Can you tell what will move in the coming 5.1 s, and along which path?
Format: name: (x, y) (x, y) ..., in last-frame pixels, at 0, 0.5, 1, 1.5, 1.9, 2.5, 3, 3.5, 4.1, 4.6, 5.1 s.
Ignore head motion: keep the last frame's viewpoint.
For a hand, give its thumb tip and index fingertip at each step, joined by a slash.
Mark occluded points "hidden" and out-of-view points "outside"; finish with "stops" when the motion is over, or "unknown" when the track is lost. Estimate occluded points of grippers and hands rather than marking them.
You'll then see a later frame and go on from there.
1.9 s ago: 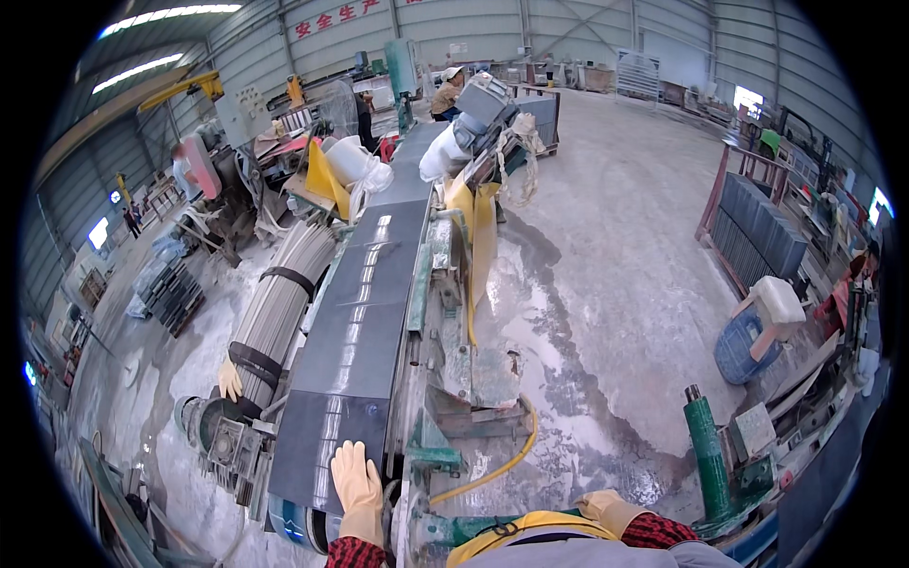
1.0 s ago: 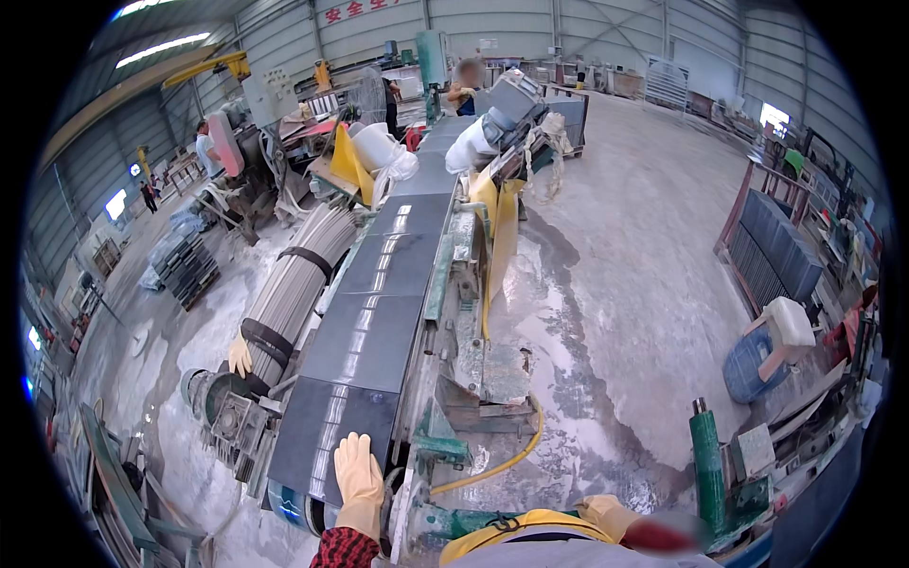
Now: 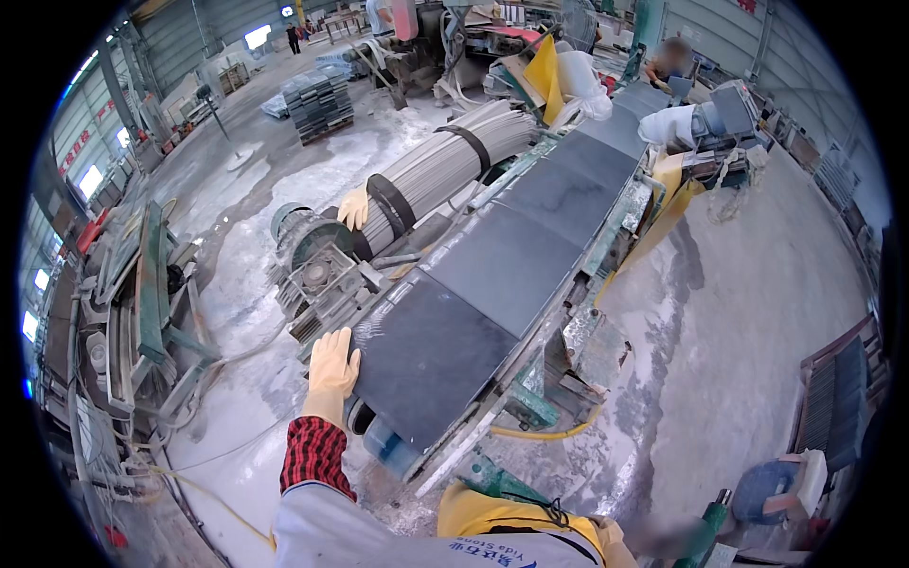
dark grey square stone tile: (426, 358) (429, 362) (413, 362) (405, 362) (394, 372) (592, 547) outside outside outside hidden hidden
left hand: (359, 352)/(348, 329) (372, 336)/(368, 314) (321, 402)/(321, 399) (344, 378)/(363, 372) (355, 401)/(360, 391) outside/(560, 559) outside outside outside outside (608, 554)/(609, 539)
right hand: (589, 522)/(588, 517) (590, 523)/(589, 519) (588, 515)/(586, 511) (592, 509)/(590, 502) (585, 517)/(583, 510) outside outside outside outside outside outside

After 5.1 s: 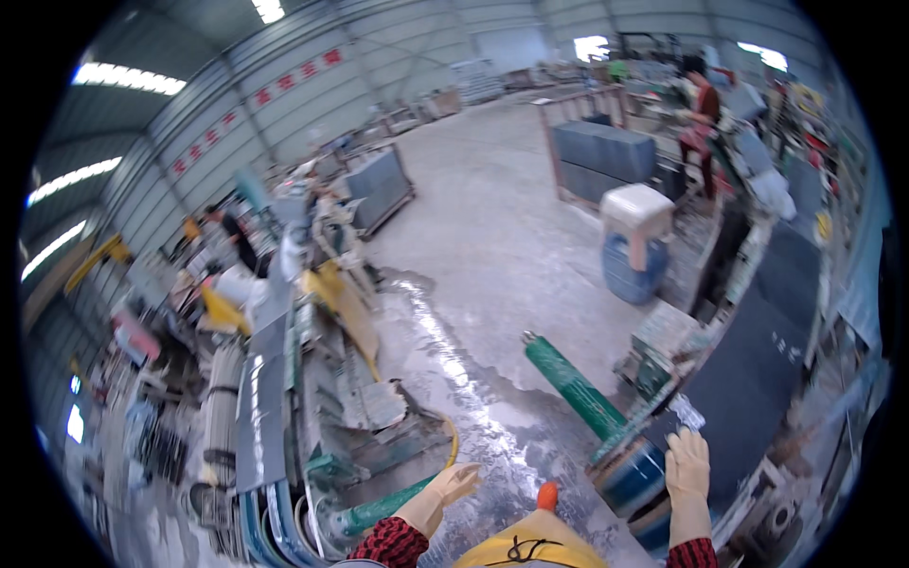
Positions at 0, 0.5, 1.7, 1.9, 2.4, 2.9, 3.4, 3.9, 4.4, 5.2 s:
left hand: (476, 474)/(479, 466) (326, 518)/(329, 512) (297, 419)/(288, 411) (295, 433)/(288, 424) (290, 486)/(284, 477) (279, 468)/(267, 463) (278, 470)/(267, 466) (279, 474)/(268, 469) (281, 479)/(269, 474) (281, 484)/(269, 478)
right hand: (672, 453)/(673, 441) (707, 478)/(711, 464) (465, 439)/(470, 427) (454, 432)/(453, 421) (458, 446)/(458, 442) (463, 454)/(463, 451) (468, 469)/(468, 467) (473, 479)/(474, 478) stops

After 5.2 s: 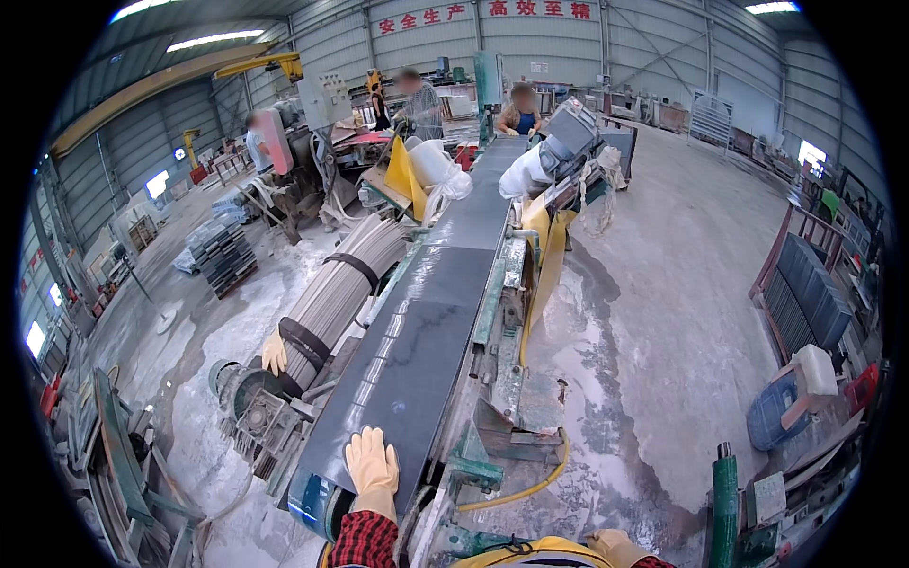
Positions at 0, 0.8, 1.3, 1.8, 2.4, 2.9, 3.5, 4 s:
dark grey square stone tile: (371, 437) (371, 437) (371, 437) (371, 437) (371, 437) (371, 437) (364, 474) (365, 478)

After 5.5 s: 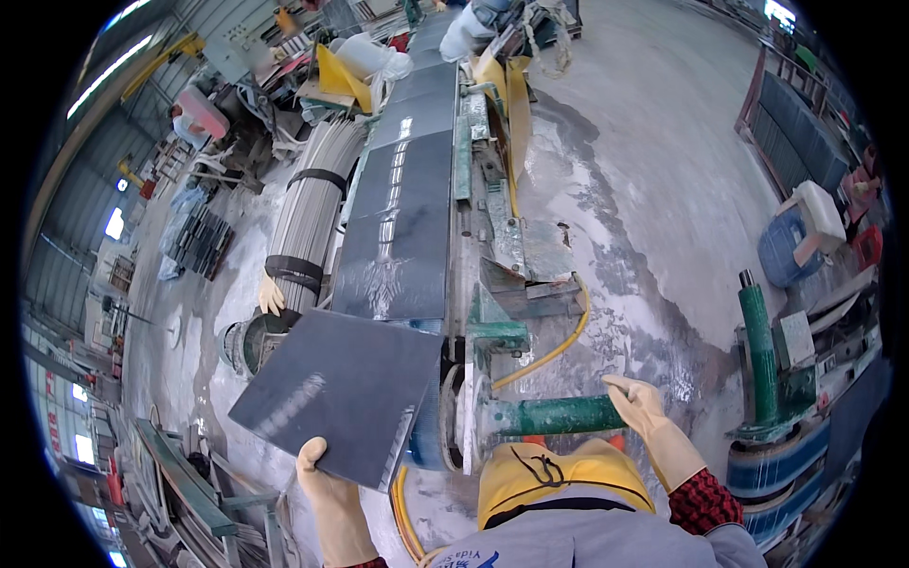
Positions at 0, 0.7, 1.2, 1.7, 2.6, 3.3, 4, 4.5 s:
dark grey square stone tile: (341, 395) (774, 490) (797, 517) (817, 483) (836, 455) stops
left hand: (324, 446)/(329, 411) (718, 458)/(716, 440) (778, 457)/(777, 448) (807, 438)/(803, 435) (816, 378)/(817, 367) (698, 404)/(690, 386) (539, 363)/(538, 342) (447, 308)/(436, 284)
right hand: (613, 391)/(608, 380) (723, 513)/(721, 501) (753, 545)/(754, 535) (771, 517)/(770, 510) (794, 513)/(781, 507) (776, 500)/(768, 492) (705, 442)/(695, 438) (656, 366)/(649, 368)

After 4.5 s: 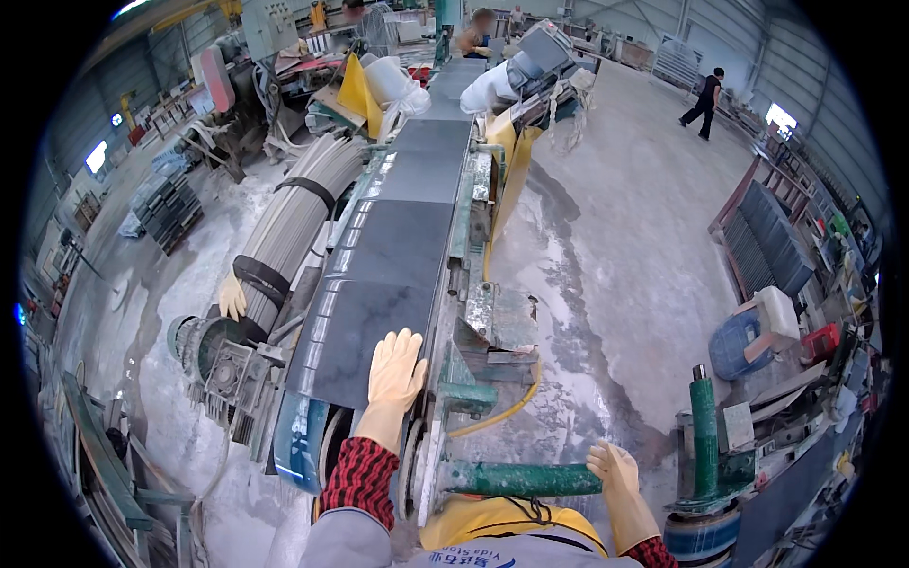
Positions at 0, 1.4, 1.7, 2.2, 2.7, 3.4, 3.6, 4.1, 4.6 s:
left hand: (421, 362)/(415, 337) (383, 425)/(374, 403) (319, 408)/(297, 394) (312, 381)/(292, 371) (309, 380)/(287, 373) (304, 387)/(284, 381) (303, 389)/(283, 382) (302, 393)/(281, 387) (304, 397)/(282, 390)
right hand: (610, 444)/(602, 445) (583, 440)/(577, 444) (584, 441)/(577, 445) (585, 445)/(581, 447) (578, 446)/(573, 449) stops

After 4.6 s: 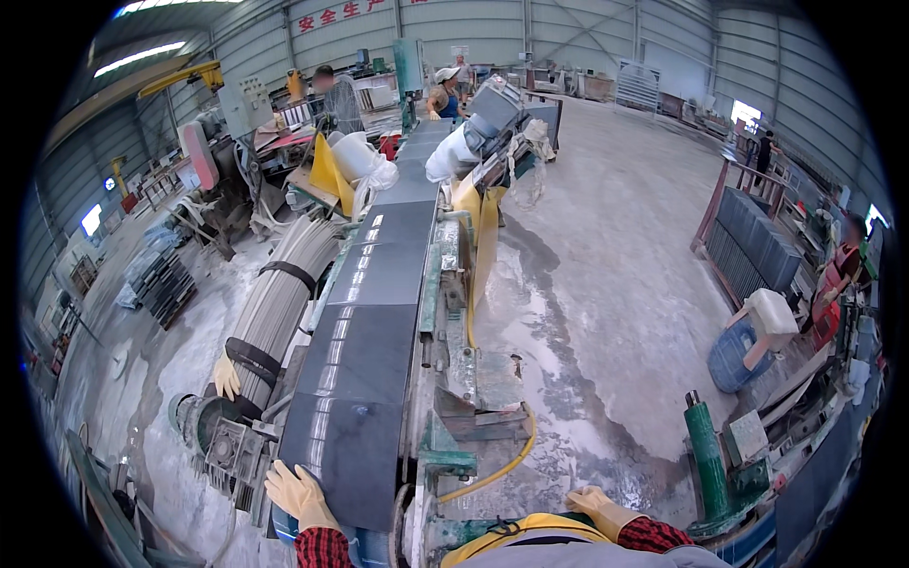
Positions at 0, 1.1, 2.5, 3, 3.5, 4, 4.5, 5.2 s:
dark grey square stone tile: (341, 457) (341, 457) (341, 457) (341, 457) (341, 457) (334, 498) (309, 507) (283, 544)
left hand: (296, 469)/(276, 463) (293, 476)/(275, 472) (289, 493)/(269, 486) (299, 469)/(280, 461) (302, 459)/(280, 448) (304, 534)/(284, 528) (282, 529)/(296, 515) (266, 534)/(272, 502)
right hand: (567, 495)/(564, 497) (552, 497)/(552, 502) (563, 496)/(560, 497) (563, 499)/(560, 501) (565, 498)/(562, 498) (567, 497)/(562, 500) (559, 497)/(558, 501) (531, 492)/(525, 490)

